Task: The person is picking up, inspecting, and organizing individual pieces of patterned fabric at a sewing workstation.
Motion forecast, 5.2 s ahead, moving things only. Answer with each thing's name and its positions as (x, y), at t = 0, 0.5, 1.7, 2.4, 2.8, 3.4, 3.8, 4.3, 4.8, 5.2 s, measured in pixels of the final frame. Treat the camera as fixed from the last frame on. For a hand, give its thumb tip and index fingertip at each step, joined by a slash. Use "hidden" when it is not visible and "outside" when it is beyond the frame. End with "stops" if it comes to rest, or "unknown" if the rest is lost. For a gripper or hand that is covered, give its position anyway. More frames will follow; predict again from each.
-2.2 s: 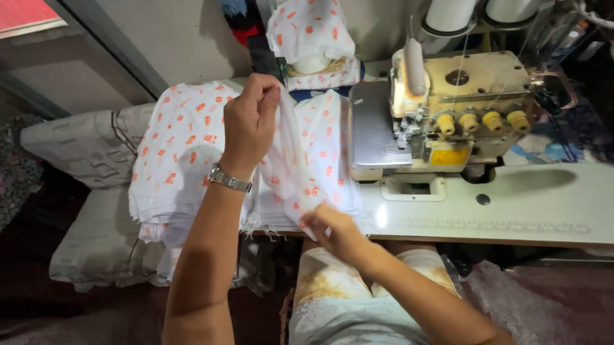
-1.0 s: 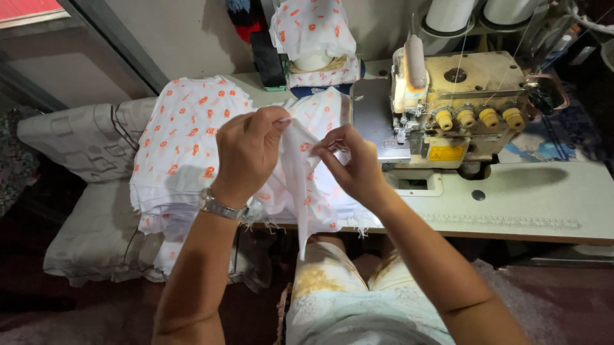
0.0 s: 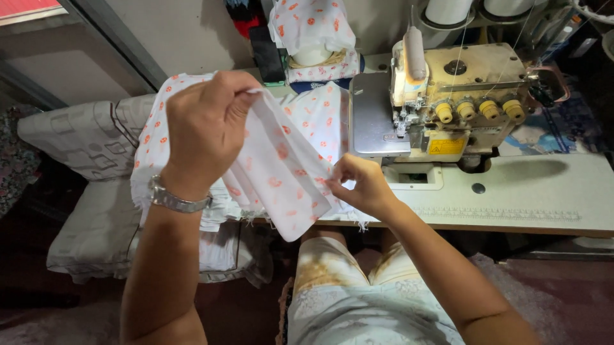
white fabric piece with orange print: (276, 168) (276, 157) (304, 165) (299, 160) (303, 156) (316, 154) (323, 155) (338, 167) (350, 175) (351, 172)
left hand: (255, 86)/(253, 88) (234, 65)/(232, 70) (287, 100)/(289, 99) (275, 82)/(276, 85) (273, 75)/(276, 79) (269, 84)/(270, 84) (280, 74)/(284, 75) (340, 102)/(340, 100) (360, 113)/(361, 113) (352, 107)/(357, 107)
right hand: (328, 183)/(336, 179) (355, 200)/(357, 200) (358, 174)/(356, 172) (371, 181)/(358, 178) (374, 175)/(379, 168) (409, 159)/(409, 162) (413, 160)/(403, 168) (383, 193)/(383, 173) (366, 172)/(365, 166) (373, 174)/(381, 164)

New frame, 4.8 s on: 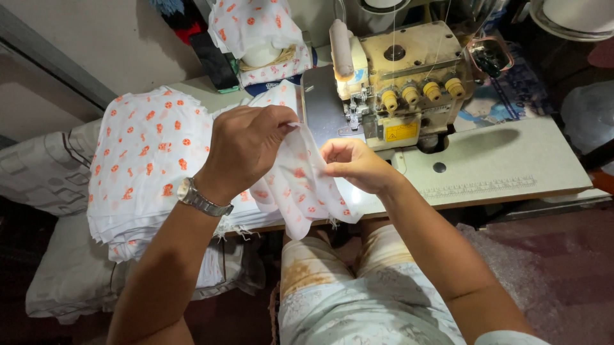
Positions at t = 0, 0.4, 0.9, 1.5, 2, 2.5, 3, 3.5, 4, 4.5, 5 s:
white fabric piece with orange print: (299, 180) (300, 177) (285, 172) (266, 160) (257, 148) (265, 143) (276, 161) (286, 180) (316, 168) (330, 191) (321, 191)
left hand: (290, 119)/(292, 119) (281, 114)/(287, 113) (265, 102)/(270, 99) (217, 74)/(218, 75) (195, 55)/(196, 60) (194, 48)/(203, 48) (280, 86)/(272, 83) (297, 153)/(282, 122) (257, 152)/(255, 147) (327, 162)/(332, 156) (315, 164)/(302, 163)
right hand: (320, 172)/(319, 166) (327, 174)/(335, 162) (331, 191)/(333, 184) (345, 191)/(348, 185) (354, 196)/(353, 191) (369, 178)/(366, 175) (310, 156)/(313, 125) (294, 139)/(298, 136) (388, 139)/(389, 143) (359, 177)/(362, 152) (323, 164)/(329, 163)

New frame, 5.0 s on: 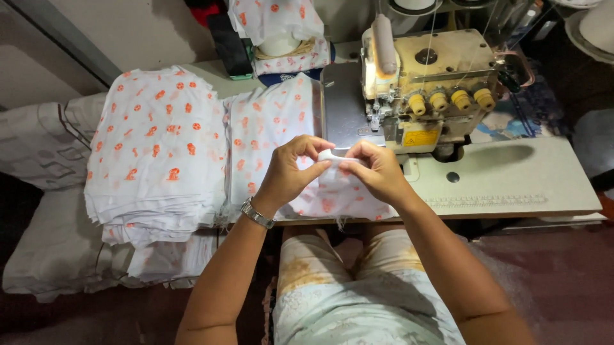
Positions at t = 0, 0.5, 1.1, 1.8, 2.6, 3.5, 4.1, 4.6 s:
white fabric piece with orange print: (336, 192) (335, 190) (339, 181) (376, 183) (422, 172) (468, 159) (482, 207) (457, 203)
left hand: (333, 164)/(320, 161) (337, 167)/(318, 168) (332, 143)/(328, 137) (349, 212)/(342, 211) (335, 218)/(341, 201) (348, 216)/(350, 212) (404, 206)/(406, 172) (409, 155)/(424, 139)
right hand: (339, 165)/(345, 164) (343, 159)/(349, 159) (348, 148)/(348, 149) (392, 133)/(398, 132) (509, 93)/(509, 94) (553, 65)/(549, 58) (504, 152)/(483, 148) (491, 159)/(469, 149)

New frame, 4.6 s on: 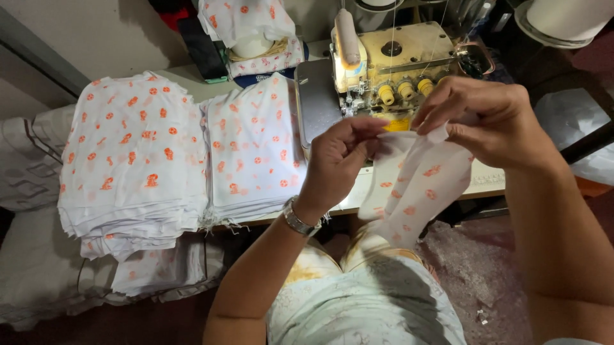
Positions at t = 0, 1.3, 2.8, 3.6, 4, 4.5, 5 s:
white fabric piece with orange print: (417, 182) (405, 183) (359, 205) (338, 194) (299, 187) (288, 183) (303, 201)
left hand: (374, 141)/(385, 125) (364, 210)/(365, 206) (335, 163)/(333, 164) (298, 148)/(300, 149) (261, 128)/(263, 132) (199, 137)/(197, 137) (214, 145)/(216, 145)
right hand: (441, 137)/(423, 131) (397, 131)/(394, 128) (341, 172)/(346, 166) (342, 178)/(342, 161) (354, 190)/(358, 185) (365, 157)/(371, 153) (343, 145)/(355, 138)

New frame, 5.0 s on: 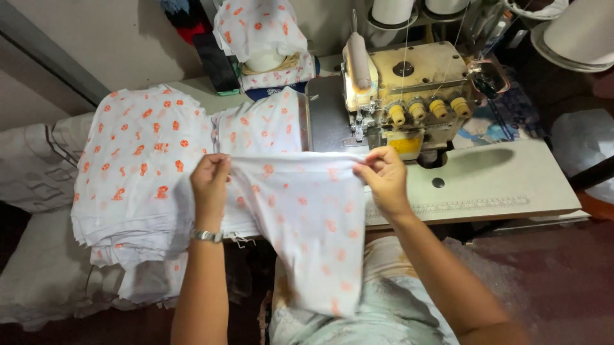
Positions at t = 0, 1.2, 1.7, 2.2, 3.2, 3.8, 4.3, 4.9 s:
white fabric piece with orange print: (312, 218) (309, 212) (307, 212) (307, 211) (307, 211) (305, 211) (310, 201) (321, 190)
left hand: (226, 160)/(227, 159) (327, 180)/(323, 167) (323, 177)/(322, 166) (322, 178)/(321, 171) (321, 174)/(320, 170) (331, 168)/(329, 164) (322, 137)/(320, 139) (338, 126)/(338, 126)
right hand: (354, 163)/(367, 157) (327, 177)/(337, 167) (326, 175)/(334, 169) (322, 177)/(328, 171) (326, 171)/(332, 166) (335, 167)/(339, 163) (338, 197)/(346, 192) (355, 209)/(365, 203)

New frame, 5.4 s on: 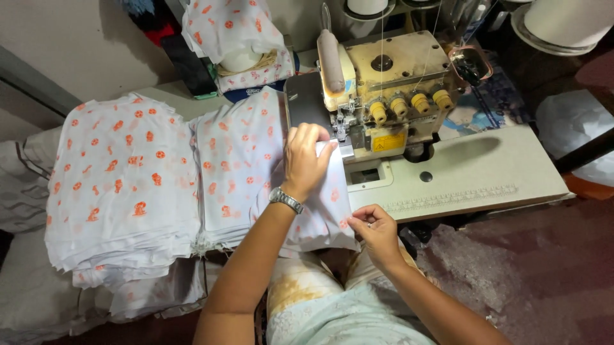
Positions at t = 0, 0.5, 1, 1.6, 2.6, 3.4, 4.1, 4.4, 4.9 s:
white fabric piece with orange print: (317, 203) (308, 199) (308, 196) (312, 197) (304, 197) (304, 202) stops
left hand: (335, 145)/(327, 141) (335, 167)/(336, 151) (343, 162)/(341, 146) (317, 171)/(283, 134) (313, 251)/(308, 243) (313, 255)/(320, 249) (294, 247)/(307, 238) (306, 242)/(301, 227) (306, 235)/(293, 226)
right hand: (348, 218)/(355, 213) (353, 229)/(359, 225) (358, 215)/(365, 211) (343, 239)/(340, 233) (338, 252)/(331, 249) (345, 263)/(339, 240) (312, 245)/(308, 244) (316, 243)/(311, 245) (321, 240)/(313, 244)

